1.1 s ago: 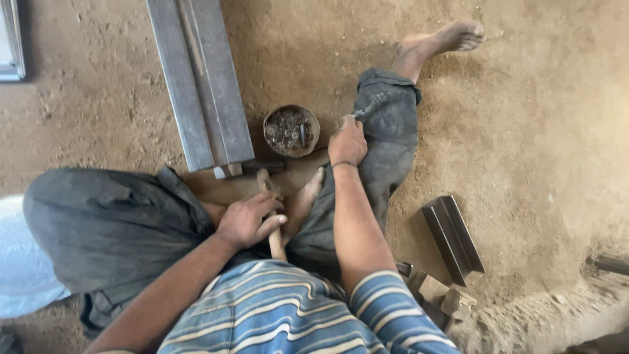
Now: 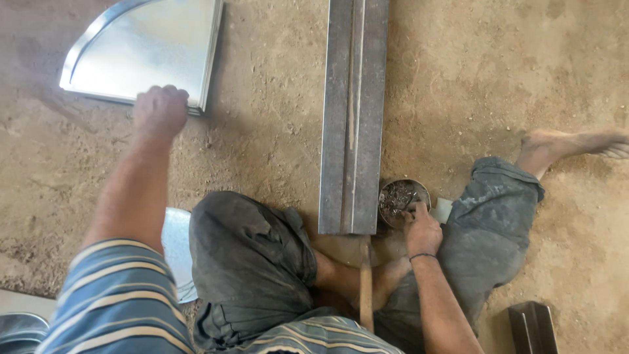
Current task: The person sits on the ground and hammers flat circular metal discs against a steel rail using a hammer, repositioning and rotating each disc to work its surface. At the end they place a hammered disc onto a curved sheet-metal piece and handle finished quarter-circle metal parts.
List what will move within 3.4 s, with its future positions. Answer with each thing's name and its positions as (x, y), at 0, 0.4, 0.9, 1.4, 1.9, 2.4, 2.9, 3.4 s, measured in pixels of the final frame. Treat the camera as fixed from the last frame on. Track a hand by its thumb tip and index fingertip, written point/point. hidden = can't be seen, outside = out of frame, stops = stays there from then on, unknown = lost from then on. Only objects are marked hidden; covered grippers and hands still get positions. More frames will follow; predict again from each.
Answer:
quarter-circle sheet-metal tray: (149, 51) (236, 82) (331, 147) (321, 120) (321, 120) (321, 120) (319, 125) (325, 116)
flat round metal disc: (177, 246) (177, 246) (177, 246) (177, 246) (126, 208) (82, 214) (306, 142) (323, 125)
left hand: (181, 102)/(182, 104) (262, 129)/(268, 123) (385, 223)/(386, 214) (185, 213)/(185, 213) (115, 214)/(73, 203) (46, 198)/(27, 194) (284, 100)/(277, 92) (294, 158)/(279, 129)
right hand: (403, 210)/(412, 206) (402, 206)/(412, 188) (432, 222)/(435, 201) (369, 225)/(364, 220) (331, 228)/(328, 220) (315, 210)/(313, 203) (366, 198)/(374, 186) (345, 174)/(353, 152)

